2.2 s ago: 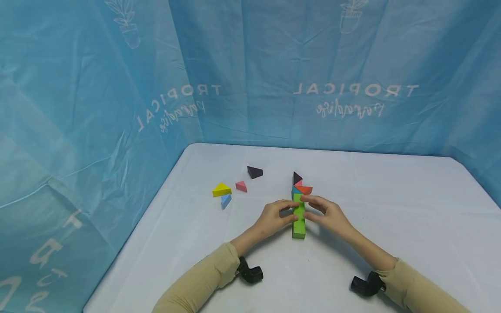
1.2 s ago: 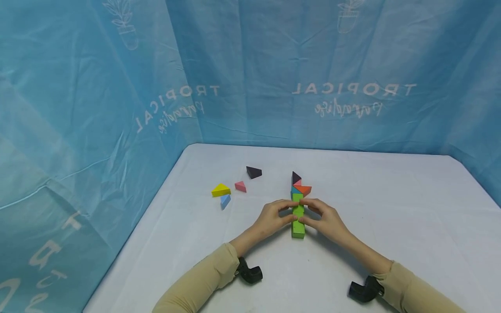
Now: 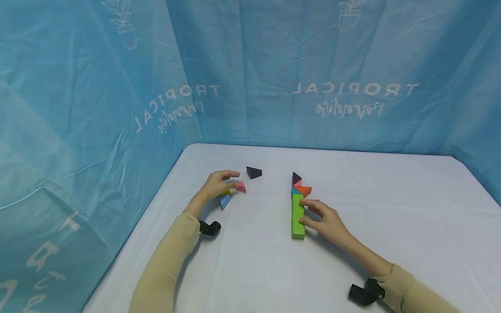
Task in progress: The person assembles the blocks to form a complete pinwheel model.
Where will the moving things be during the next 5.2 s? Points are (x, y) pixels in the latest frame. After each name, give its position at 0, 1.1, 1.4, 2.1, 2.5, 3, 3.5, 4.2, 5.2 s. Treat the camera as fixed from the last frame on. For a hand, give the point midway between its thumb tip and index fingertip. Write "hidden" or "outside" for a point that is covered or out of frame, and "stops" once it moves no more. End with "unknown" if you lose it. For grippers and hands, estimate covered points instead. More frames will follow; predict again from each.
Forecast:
small pink triangular block: (241, 187) (243, 187) (241, 177) (274, 171) (285, 176) (287, 181) stops
left hand: (234, 179) (238, 185) (238, 176) (270, 171) (281, 175) (283, 180) (280, 179) (285, 178) (252, 161)

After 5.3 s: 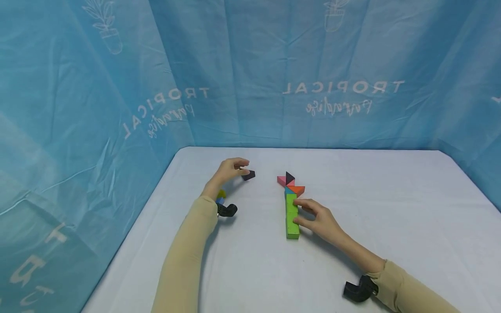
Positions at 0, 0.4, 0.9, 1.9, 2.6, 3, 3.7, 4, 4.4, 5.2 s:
dark brown triangular block: (248, 175) (248, 173) (246, 176) (245, 173) (248, 170) (258, 171) (261, 177) (270, 180) (273, 183) (277, 182)
left hand: (244, 166) (243, 171) (243, 170) (240, 172) (242, 172) (250, 171) (257, 174) (266, 178) (270, 180) (273, 182)

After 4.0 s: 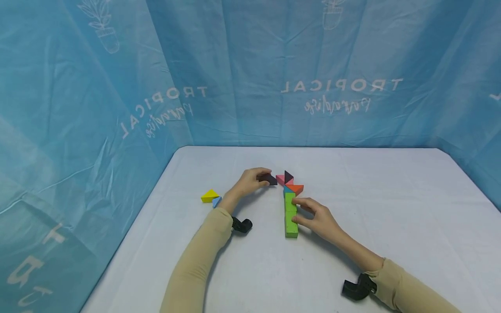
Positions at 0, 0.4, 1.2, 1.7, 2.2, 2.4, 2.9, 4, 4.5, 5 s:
small light blue triangular block: (216, 202) (216, 202) (216, 202) (216, 202) (216, 202) (216, 202) (216, 202) (218, 203) (225, 198) (252, 188)
left hand: (265, 177) (268, 180) (272, 181) (267, 181) (239, 199) (222, 200) (209, 205) (212, 204) (219, 200) (246, 189)

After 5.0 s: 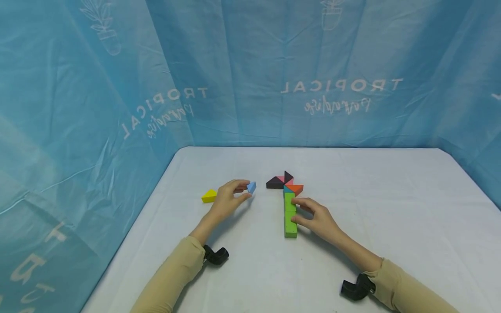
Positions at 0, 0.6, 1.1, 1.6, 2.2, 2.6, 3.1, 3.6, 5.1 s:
small light blue triangular block: (251, 188) (274, 183) (277, 184) (276, 191) (274, 193) (274, 193) (278, 190) stops
left hand: (246, 189) (268, 185) (270, 186) (270, 191) (267, 188) (268, 192) (271, 189) (272, 188) (199, 191)

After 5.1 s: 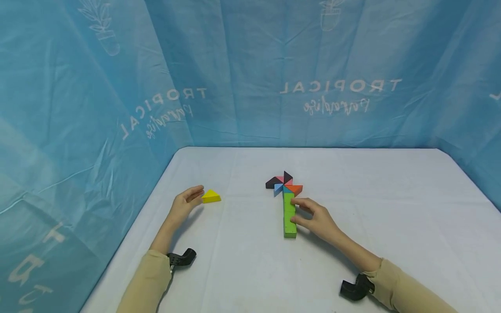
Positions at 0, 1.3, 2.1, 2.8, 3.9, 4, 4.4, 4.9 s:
yellow triangular block: (211, 197) (215, 198) (214, 193) (257, 187) (275, 196) stops
left hand: (198, 192) (209, 199) (208, 196) (250, 189) (271, 198) (271, 198) (266, 196) (268, 193)

